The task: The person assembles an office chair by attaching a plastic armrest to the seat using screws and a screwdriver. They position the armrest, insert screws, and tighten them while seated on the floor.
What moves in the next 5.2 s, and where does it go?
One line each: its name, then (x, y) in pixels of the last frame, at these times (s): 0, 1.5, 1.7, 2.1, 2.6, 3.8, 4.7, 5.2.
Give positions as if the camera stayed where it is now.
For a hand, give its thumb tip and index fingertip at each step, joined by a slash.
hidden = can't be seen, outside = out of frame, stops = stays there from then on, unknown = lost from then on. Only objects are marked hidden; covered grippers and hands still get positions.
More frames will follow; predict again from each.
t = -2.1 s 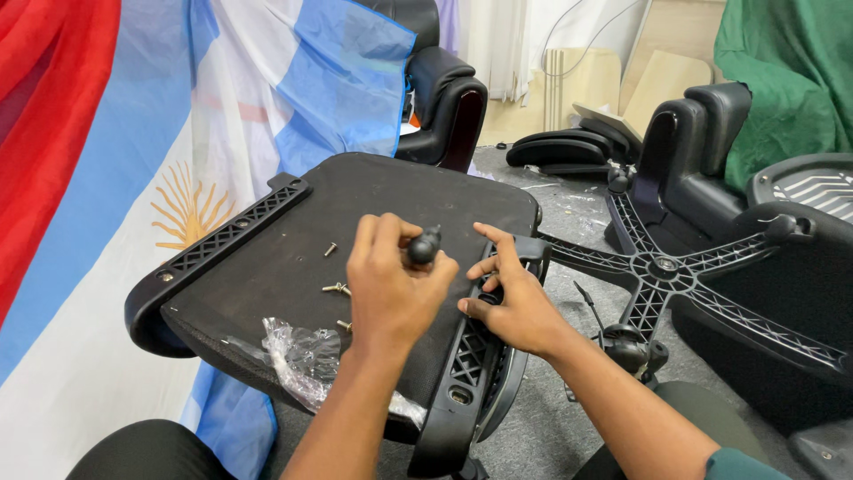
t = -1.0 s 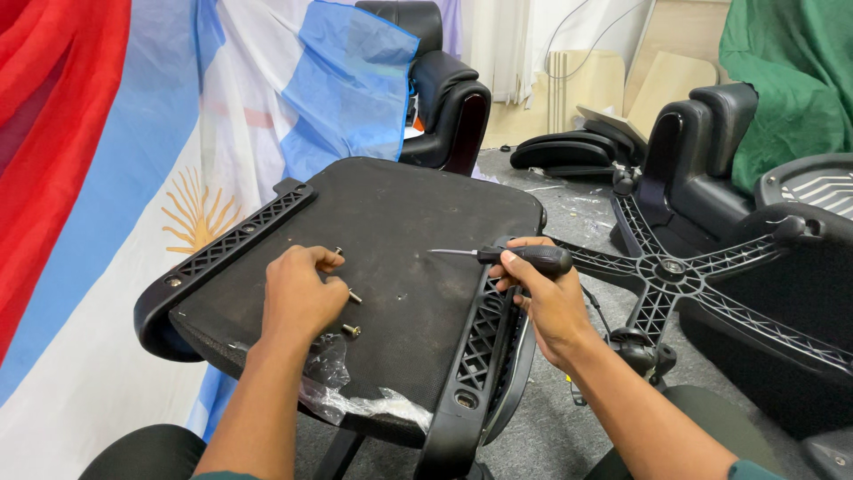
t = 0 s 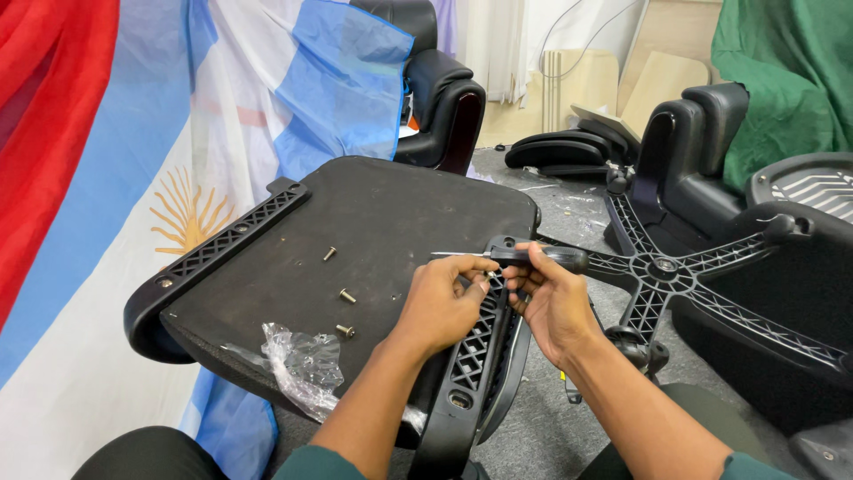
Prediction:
black-handled screwdriver: (520, 256) (568, 218) (570, 220) (567, 223) (560, 225) (553, 230) (521, 235) (516, 236)
small metal screw: (490, 275) (477, 307) (481, 310) (479, 310) (483, 315) (482, 313) (478, 317) (478, 318)
left hand: (484, 284)/(492, 264) (474, 308)/(482, 294) (481, 309)/(481, 297) (475, 310)/(480, 298) (476, 317)/(483, 313) (478, 320)/(474, 316) stops
right hand: (537, 245)/(517, 248) (586, 172)/(600, 171) (587, 170)/(604, 167) (582, 172)/(598, 170) (572, 177)/(588, 172) (561, 182)/(577, 178) (511, 198)/(539, 170) (504, 199)/(534, 175)

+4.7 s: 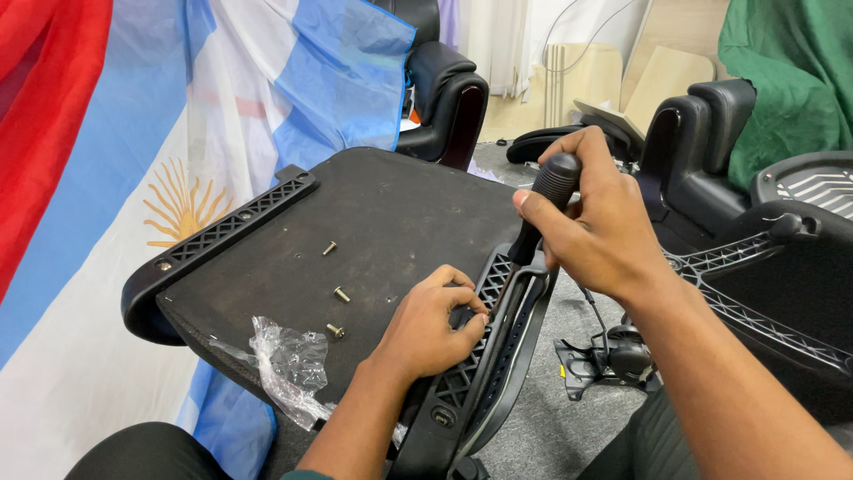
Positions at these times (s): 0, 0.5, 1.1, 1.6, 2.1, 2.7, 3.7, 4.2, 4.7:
black-handled screwdriver: (530, 235) (526, 236) (513, 245) (506, 248) (504, 256) (507, 250) (505, 254) (506, 248) (516, 246)
left hand: (480, 322)/(480, 317) (481, 321)/(478, 317) (478, 324)/(476, 319) (478, 327)/(478, 322) (483, 326)/(477, 321) (481, 327)/(475, 322) (480, 330)/(475, 321) (481, 335)/(476, 319) (498, 380)/(464, 315)
right hand: (522, 196)/(550, 168) (514, 198)/(546, 173) (491, 233)/(513, 184) (507, 234)/(529, 205) (492, 241)/(515, 209) (491, 219)/(534, 215) (496, 233)/(509, 204) (495, 224)/(504, 196) (513, 219)/(519, 190)

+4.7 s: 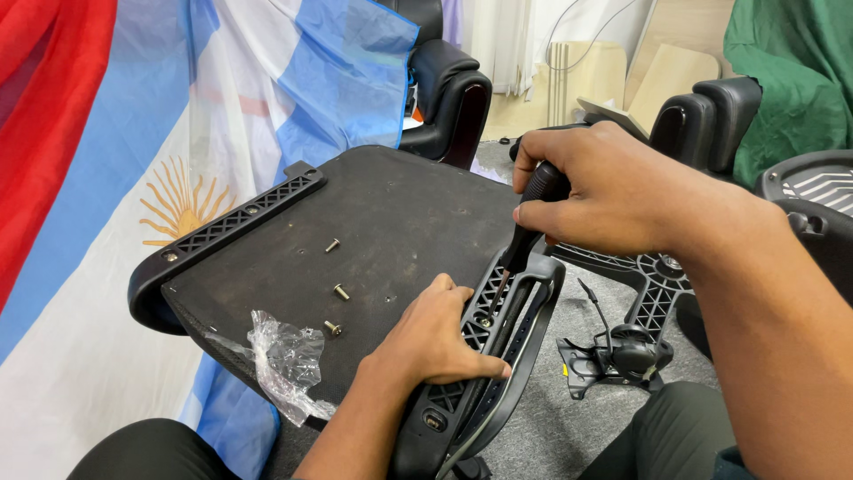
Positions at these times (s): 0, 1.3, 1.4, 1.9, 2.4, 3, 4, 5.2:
black-handled screwdriver: (521, 244) (520, 247) (522, 244) (517, 241) (518, 244) (524, 243) (545, 245) (524, 247)
left hand: (502, 378)/(467, 313) (491, 361)/(471, 296) (495, 360)/(473, 292) (494, 365)/(475, 308) (494, 366)/(476, 307) (495, 365)/(475, 297) (497, 365)/(456, 282) (502, 354)/(473, 298)
right hand: (519, 217)/(525, 189) (513, 225)/(525, 198) (497, 212)/(526, 184) (499, 212)/(519, 186) (513, 198)/(548, 195) (516, 201)/(552, 206) (543, 216)/(555, 188) (527, 230)/(541, 200)

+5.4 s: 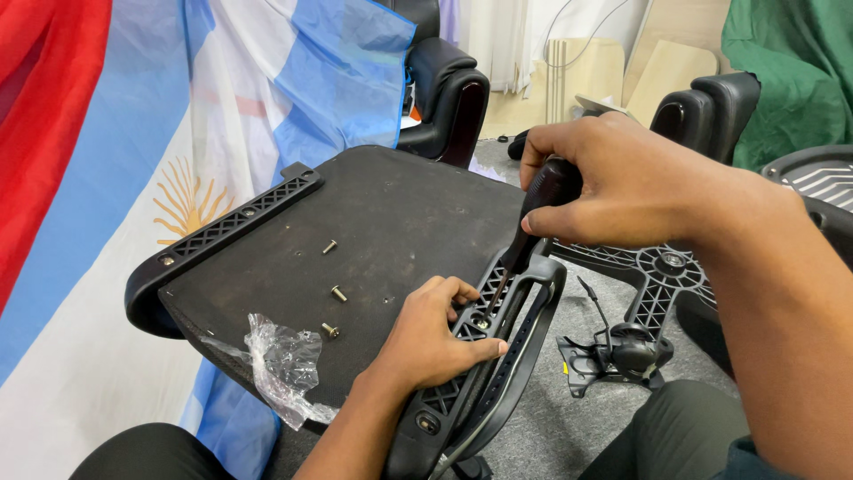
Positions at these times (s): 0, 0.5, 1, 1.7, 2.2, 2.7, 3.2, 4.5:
black-handled screwdriver: (524, 243) (520, 244) (515, 238) (508, 243) (510, 243) (517, 235) (521, 222) (489, 234)
small metal screw: (482, 323) (482, 323) (482, 323) (482, 323) (482, 323) (482, 323) (480, 310) (370, 333)
left hand: (502, 352)/(473, 300) (500, 351)/(472, 299) (499, 352)/(472, 300) (444, 395)/(439, 355) (425, 412)/(432, 369) (421, 415)/(430, 371) (424, 355)/(420, 331) (334, 335)/(340, 315)
right hand: (528, 227)/(538, 191) (516, 223)/(531, 185) (516, 209)/(537, 182) (499, 217)/(522, 196) (494, 216)/(516, 199) (517, 207)/(532, 189) (513, 188)/(534, 167) (483, 210)/(503, 187)

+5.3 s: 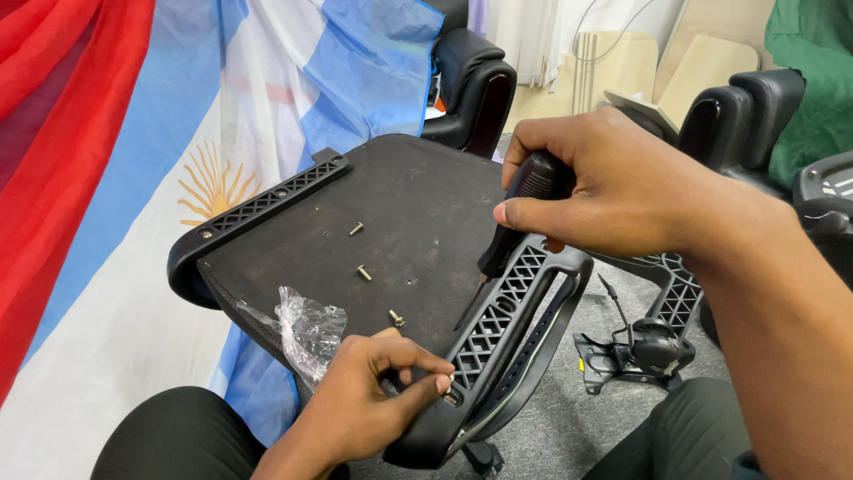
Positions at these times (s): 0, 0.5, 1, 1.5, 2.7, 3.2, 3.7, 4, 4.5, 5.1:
black-handled screwdriver: (503, 243) (501, 247) (508, 263) (486, 295) (483, 314) (500, 316) (477, 311) (482, 307) (473, 319) (469, 320)
black plastic lattice armrest: (494, 335) (494, 335) (488, 334) (481, 340) (487, 345) (483, 350) (482, 344) stops
small metal screw: (449, 380) (451, 397) (443, 397) (443, 397) (447, 396) (444, 389) (443, 394) stops
left hand: (444, 387)/(449, 369) (444, 401)/(443, 385) (461, 447)/(445, 370) (446, 442)/(434, 380) (435, 398)/(441, 383) (440, 415)/(439, 382) (450, 432)/(434, 384) (451, 433)/(435, 385) (461, 455)/(448, 362) (460, 425)/(440, 358)
right hand: (498, 219)/(514, 195) (493, 224)/(508, 204) (520, 231)/(531, 206) (501, 270)/(505, 240) (484, 294)/(496, 251) (515, 291)/(538, 262) (468, 275)/(497, 240) (453, 278)/(493, 236) (457, 295)/(492, 252) (435, 293)/(464, 243)

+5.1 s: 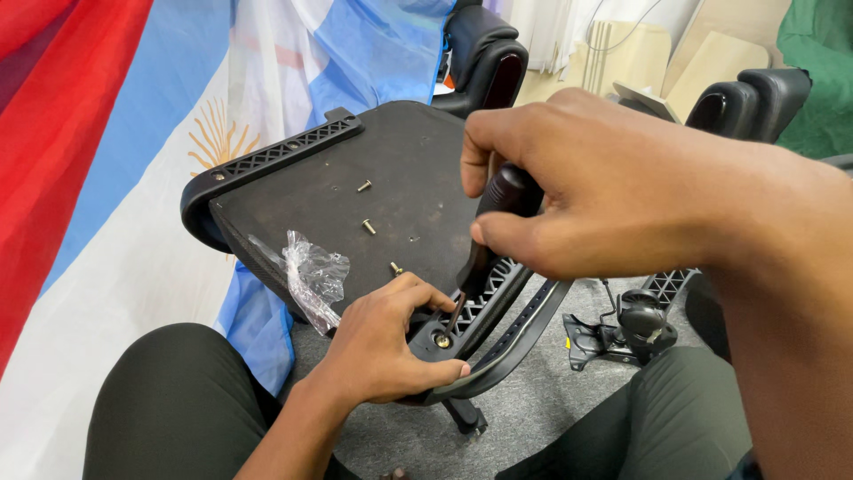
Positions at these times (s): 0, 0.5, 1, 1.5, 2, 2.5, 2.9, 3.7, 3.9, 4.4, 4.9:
left hand: (460, 372)/(444, 312) (456, 371)/(443, 313) (457, 371)/(445, 316) (459, 372)/(446, 316) (467, 370)/(437, 329) (459, 350)/(444, 338) (452, 340)/(445, 330) (456, 341)/(447, 331) (455, 344)/(447, 333) (452, 339)/(447, 330) (452, 336)/(444, 328)
right hand: (454, 228)/(482, 189) (472, 247)/(490, 203) (450, 232)/(481, 200) (483, 214)/(521, 199) (477, 212)/(522, 205) (451, 218)/(488, 203) (479, 213)/(513, 211) (432, 259)/(459, 223) (482, 242)/(517, 224) (452, 243)/(452, 201) (437, 220)/(457, 230)

